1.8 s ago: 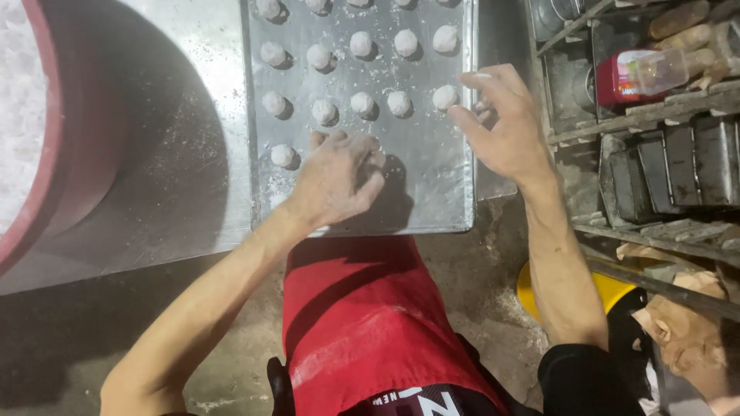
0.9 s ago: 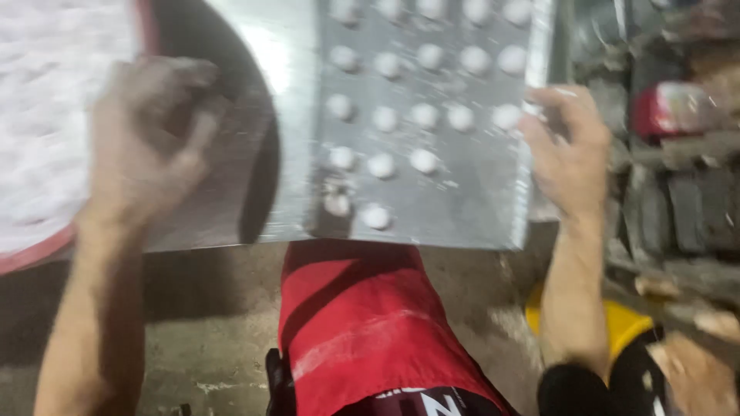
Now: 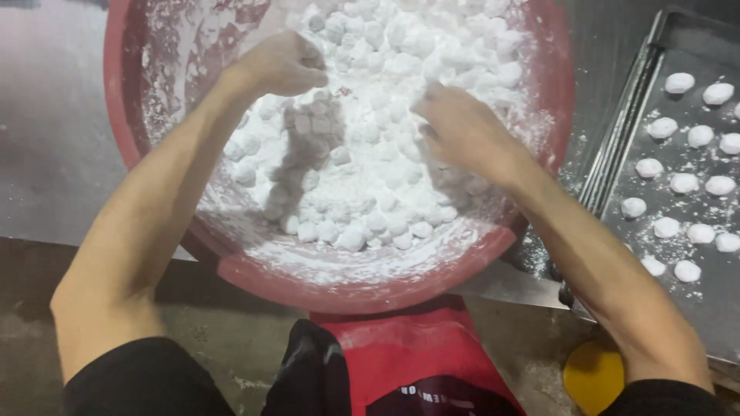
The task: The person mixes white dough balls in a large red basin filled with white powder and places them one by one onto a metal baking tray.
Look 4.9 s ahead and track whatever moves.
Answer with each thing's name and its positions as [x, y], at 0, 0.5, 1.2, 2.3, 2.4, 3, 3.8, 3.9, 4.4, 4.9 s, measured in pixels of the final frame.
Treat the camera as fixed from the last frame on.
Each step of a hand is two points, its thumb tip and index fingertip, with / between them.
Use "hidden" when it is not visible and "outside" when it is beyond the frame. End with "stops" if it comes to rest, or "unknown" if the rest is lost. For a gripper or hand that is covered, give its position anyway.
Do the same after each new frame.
left hand: [320, 75]/[317, 72] [257, 59]/[251, 51] [296, 162]/[293, 158] outside [445, 23]/[434, 35] [333, 29]/[333, 36] [372, 202]/[373, 190] [337, 205]/[336, 200] [382, 179]/[378, 164] [339, 92]/[344, 66]
right hand: [427, 130]/[419, 118] [399, 99]/[393, 75] [465, 77]/[468, 33] [503, 69]/[511, 35] [506, 64]/[515, 29] [503, 42]/[511, 11] [479, 35]/[480, 7] [474, 30]/[474, 3] [488, 45]/[483, 8] [498, 39]/[487, 4]

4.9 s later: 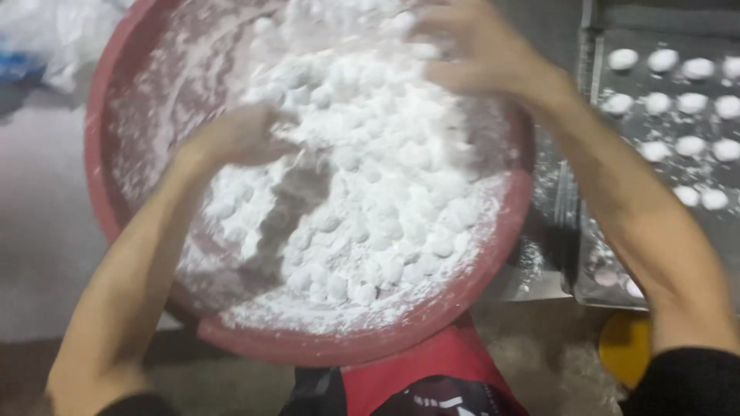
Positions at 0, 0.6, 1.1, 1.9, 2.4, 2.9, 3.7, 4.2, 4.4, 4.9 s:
powdered white dough ball: hidden hidden hidden hidden hidden hidden hidden [558, 88] [734, 191] outside
powdered white dough ball: hidden hidden hidden hidden hidden hidden hidden [323, 103] [407, 104] [578, 183]
left hand: [297, 144]/[297, 118] [322, 120]/[326, 112] [315, 176]/[316, 146] [316, 123]/[312, 107] [224, 85]/[231, 87] [247, 159]/[246, 156] [343, 67]/[346, 64] [328, 91]/[332, 103] [374, 89]/[375, 98] [692, 263]/[677, 247]
right hand: [432, 61]/[413, 32] [441, 95]/[430, 69] [535, 132]/[538, 111] [371, 132]/[352, 115] [343, 128]/[344, 119] [364, 12]/[364, 22] [385, 98]/[393, 89] [527, 98]/[511, 105] [660, 194]/[658, 189] [688, 240]/[698, 241]

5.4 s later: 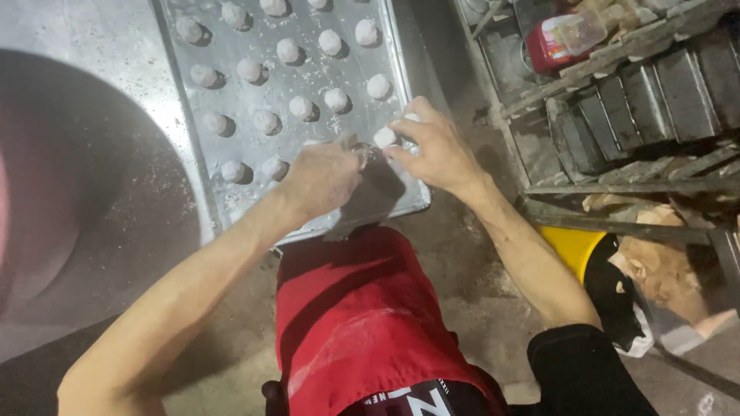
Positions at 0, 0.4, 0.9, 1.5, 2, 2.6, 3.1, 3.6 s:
powdered white dough ball: [385, 138] [383, 145] [350, 127] stops
powdered white dough ball: [361, 154] [360, 162] [318, 143] stops
powdered white dough ball: [412, 119] [398, 110] [403, 165] [380, 182] [350, 194] stops
powdered white dough ball: hidden hidden [418, 173] [401, 191] [378, 177] [436, 186] stops
powdered white dough ball: hidden hidden [294, 201] hidden hidden [298, 215] [369, 198] [369, 198]
left hand: [356, 167]/[352, 162] [343, 166]/[346, 145] [308, 213]/[310, 190] [306, 211]/[314, 182] [312, 209]/[314, 174] [295, 229]/[298, 211] [104, 266]/[82, 223] [30, 269]/outside
right hand: [388, 152]/[388, 126] [387, 143]/[385, 114] [397, 180]/[388, 158] [377, 188]/[364, 172] [383, 187]/[375, 153] [370, 166]/[368, 135] [154, 219]/[134, 173] [72, 113]/[61, 67]

